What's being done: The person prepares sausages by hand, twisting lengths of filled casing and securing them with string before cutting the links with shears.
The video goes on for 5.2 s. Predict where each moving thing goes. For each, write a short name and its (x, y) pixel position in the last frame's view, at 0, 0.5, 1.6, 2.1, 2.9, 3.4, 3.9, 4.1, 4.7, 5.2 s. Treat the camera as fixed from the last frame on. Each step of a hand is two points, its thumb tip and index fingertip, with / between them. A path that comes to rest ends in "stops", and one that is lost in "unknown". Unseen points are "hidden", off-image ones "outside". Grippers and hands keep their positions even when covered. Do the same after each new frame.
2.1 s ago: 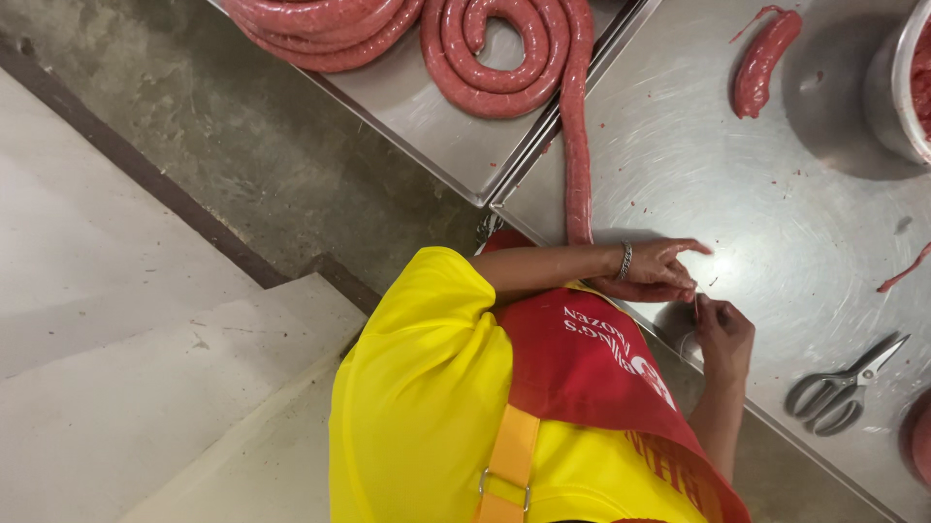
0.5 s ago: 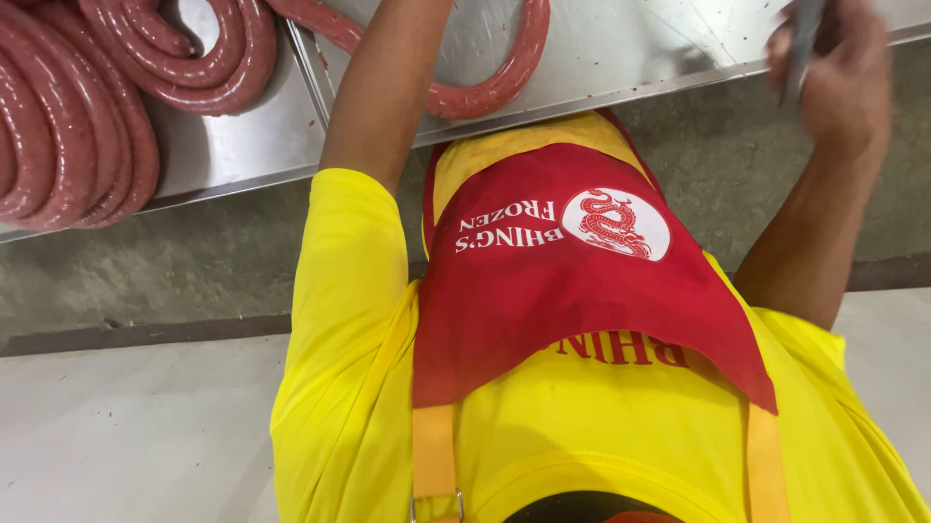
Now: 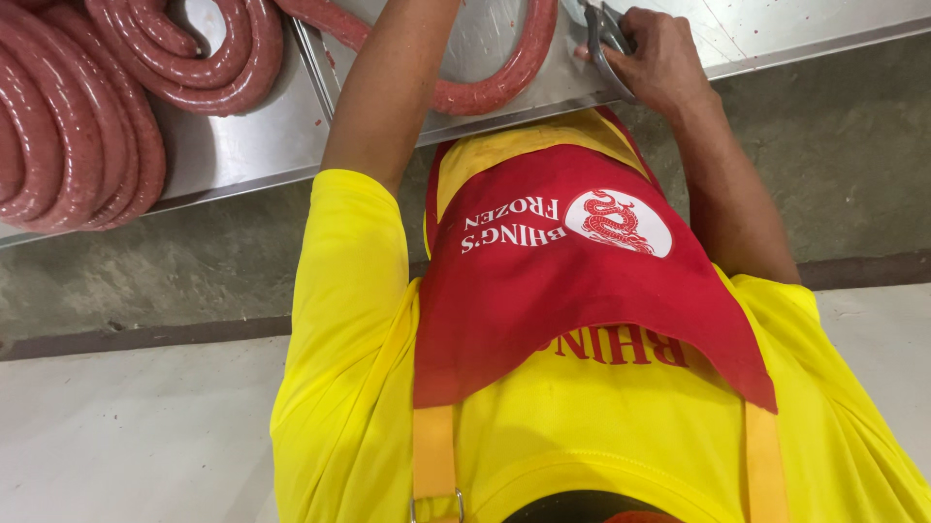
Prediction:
long coiled sausage: hidden (327, 24) outside (337, 1) outside (386, 8) (502, 16) (360, 52) (454, 14) (468, 32)
gray-handled scissors: (599, 26) outside outside stops
thin white string: hidden (656, 9) hidden (610, 47) hidden hidden hidden hidden outside outside
right hand: (576, 65)/(622, 51) (839, 20)/(849, 21) outside (623, 33)/(626, 31) outside (517, 82)/(506, 45) outside (515, 62)/(490, 13) (551, 50)/(581, 27) (560, 89)/(581, 43)

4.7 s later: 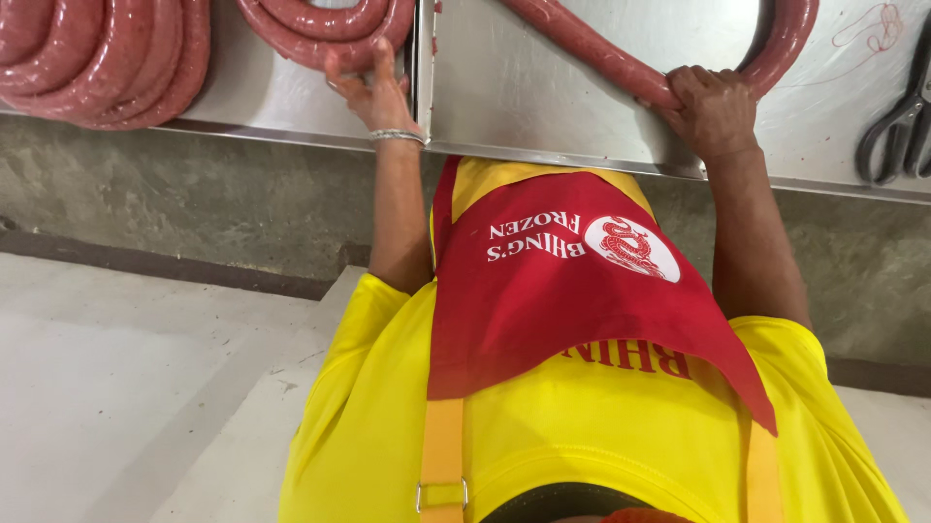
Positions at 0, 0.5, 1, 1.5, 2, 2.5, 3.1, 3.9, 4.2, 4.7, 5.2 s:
long coiled sausage: (582, 41) (590, 61) outside outside outside outside (537, 13) outside outside outside outside
thin white string: (880, 32) (880, 32) (880, 32) (880, 32) (880, 32) (880, 32) hidden hidden outside outside outside
left hand: (384, 50)/(336, 55) outside (389, 35)/(379, 18) (444, 15)/(449, 6) (541, 19)/(546, 9) (643, 100)/(660, 62) (600, 127)/(600, 100) (560, 119)/(565, 79) (620, 107)/(603, 91) (635, 100)/(639, 48) (754, 39)/(728, 38)
right hand: (648, 102)/(680, 92) (651, 137)/(687, 104) (485, 57)/(479, 8) (526, 140)/(509, 128) (864, 33)/(869, 14) (767, 17)/outside (602, 131)/(624, 125) (846, 51)/(856, 57) (898, 18)/(905, 21) outside outside

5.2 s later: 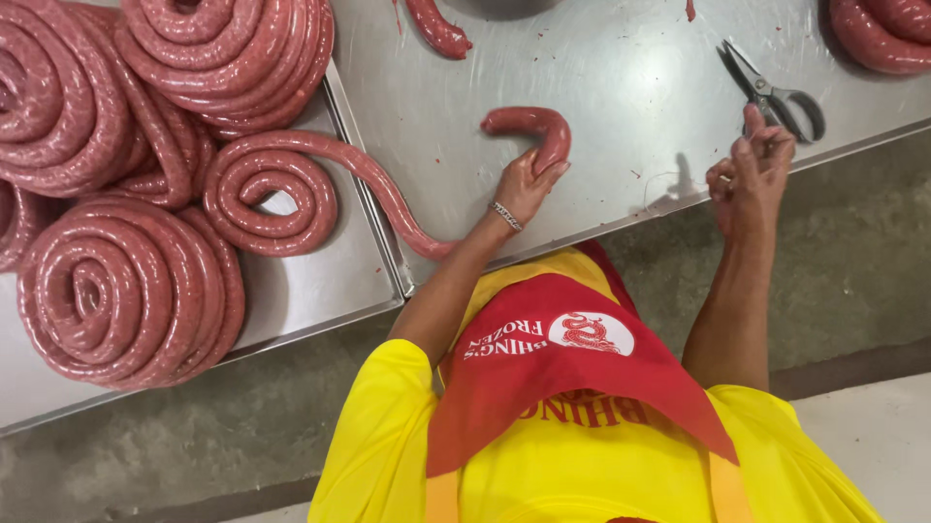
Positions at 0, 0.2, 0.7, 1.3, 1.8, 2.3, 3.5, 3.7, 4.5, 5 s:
long coiled sausage: (371, 174) (361, 185) (376, 187) (376, 215) (349, 191) (363, 197) (404, 196) (410, 206) (392, 210) (369, 204)
thin white string: (662, 186) (634, 212) stops
left hand: (566, 169)/(555, 172) (575, 155)/(580, 139) (515, 137)/(537, 152) (523, 162)/(532, 175) (523, 103)/(543, 129) (497, 80)/(507, 113) (478, 157)/(471, 171) (482, 164)/(476, 179) (488, 171)/(486, 183) (482, 151)/(481, 169)
right hand: (731, 147)/(759, 131) (694, 161)/(722, 138) (631, 197)/(674, 158) (554, 196)/(551, 154) (544, 209)/(547, 173) (510, 202)/(499, 202) (494, 193)/(496, 189) unknown

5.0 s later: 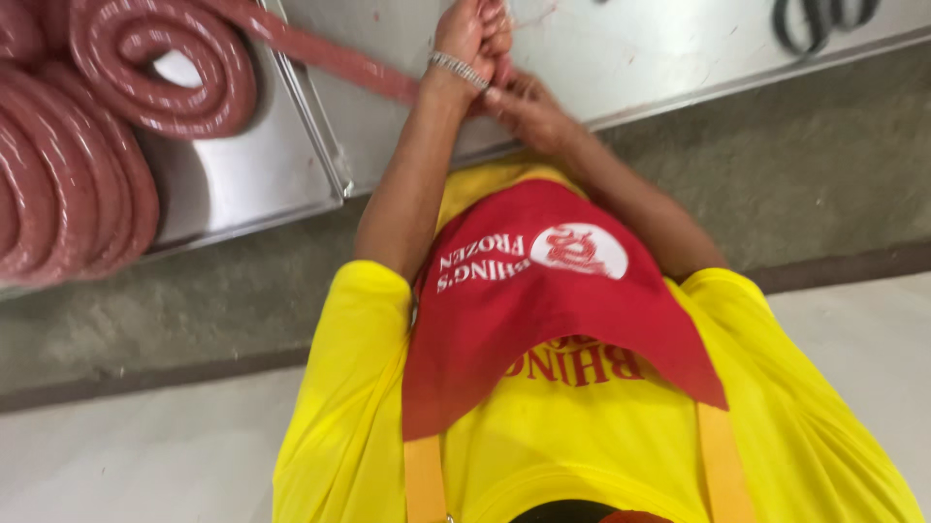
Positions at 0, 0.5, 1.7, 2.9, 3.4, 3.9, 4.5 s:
long coiled sausage: (335, 58) (343, 40) (346, 66) (323, 57) (307, 31) (315, 33) (290, 26)
thin white string: (655, 59) (655, 59) (548, 33) (766, 112) (743, 152) outside hidden
left hand: outside/(481, 11) outside (488, 19)/(505, 39) (467, 4)/(475, 41) (476, 34)/(477, 48) (492, 42)/(495, 54) (477, 26)/(487, 35)
right hand: (492, 95)/(476, 78) (477, 69)/(485, 85) (592, 59)/(583, 48) (777, 120)/(785, 123) (739, 166)/(746, 176) outside (704, 19)/(702, 15)

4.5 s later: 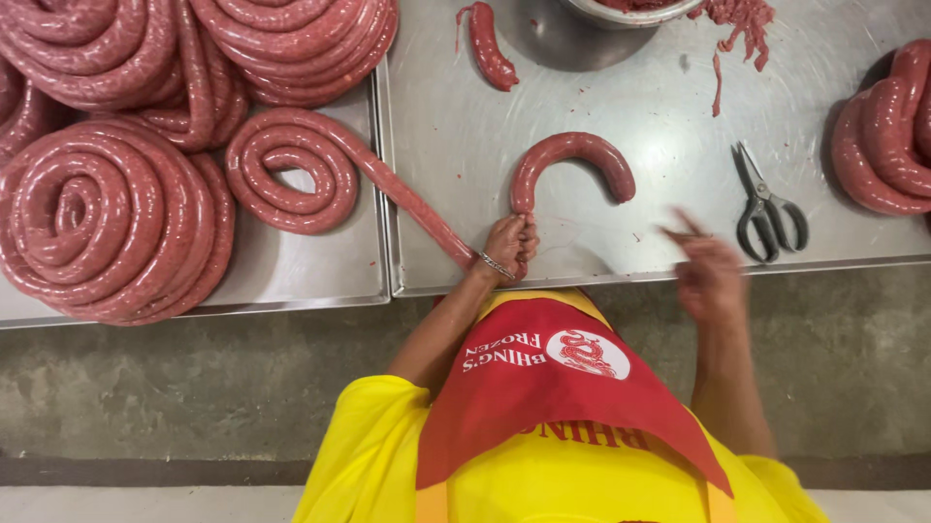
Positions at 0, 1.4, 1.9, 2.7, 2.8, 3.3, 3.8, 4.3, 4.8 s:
thin white string: hidden (810, 249) (769, 303) (704, 310) (694, 319) (781, 315) (836, 270) (719, 296) (712, 310)
left hand: (524, 216)/(530, 223) (532, 221)/(537, 232) (524, 220)/(527, 229) (528, 220)/(533, 229) (528, 221)/(533, 229) (535, 225)/(539, 240) (553, 227)/(555, 245) (558, 210)/(565, 226) (552, 224)/(555, 223)
right hand: (694, 250)/(693, 247) (558, 179)/(536, 152) (837, 307)/(831, 319) (798, 337)/(783, 341) (716, 360)/(707, 356) (733, 323)/(726, 318) (583, 180)/(579, 155) (585, 287)/(565, 265) (711, 355)/(707, 349)

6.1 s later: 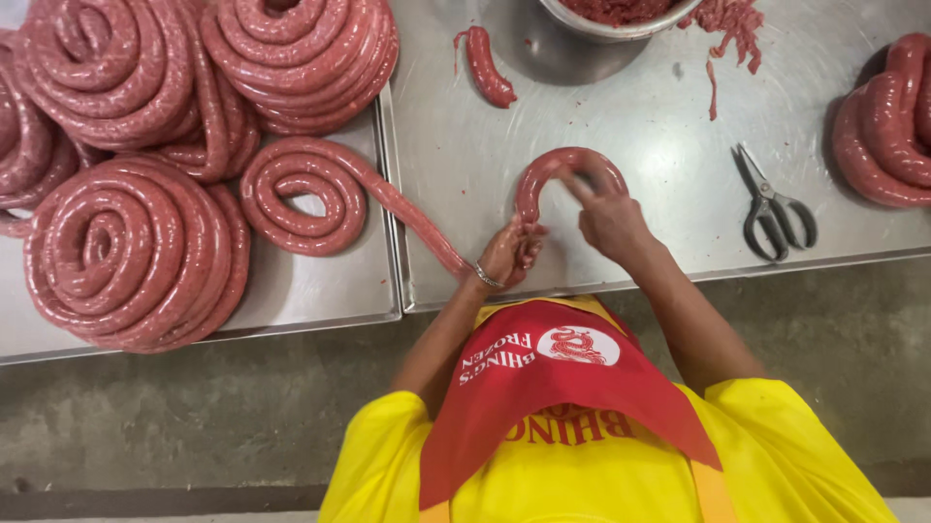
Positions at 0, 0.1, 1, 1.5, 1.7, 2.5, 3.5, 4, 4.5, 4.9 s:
gray-handled scissors: (770, 202) (770, 202) (770, 202) (770, 202) (770, 202) (770, 202) (770, 202) (770, 202) (770, 202) (757, 183)
thin white string: (807, 263) (777, 264) (809, 354) (812, 272) (813, 241) (720, 290) (715, 308) (687, 312) (768, 318) hidden
left hand: (521, 216)/(540, 229) (518, 209)/(543, 226) (524, 218)/(528, 225) (539, 244)/(537, 239) (535, 237)/(535, 232) (516, 205)/(519, 220) (509, 210)/(511, 226) (542, 241)/(534, 239) (535, 221)/(546, 225) (514, 231)/(523, 237)
right hand: (576, 228)/(546, 186) (575, 258)/(539, 230) (737, 379)/(738, 378) (601, 199)/(622, 159) (562, 182)/(542, 153) (770, 307)/(767, 296) (678, 322)/(685, 334) (738, 305)/(732, 319) (810, 333)/(832, 326) (733, 214)/(764, 195)

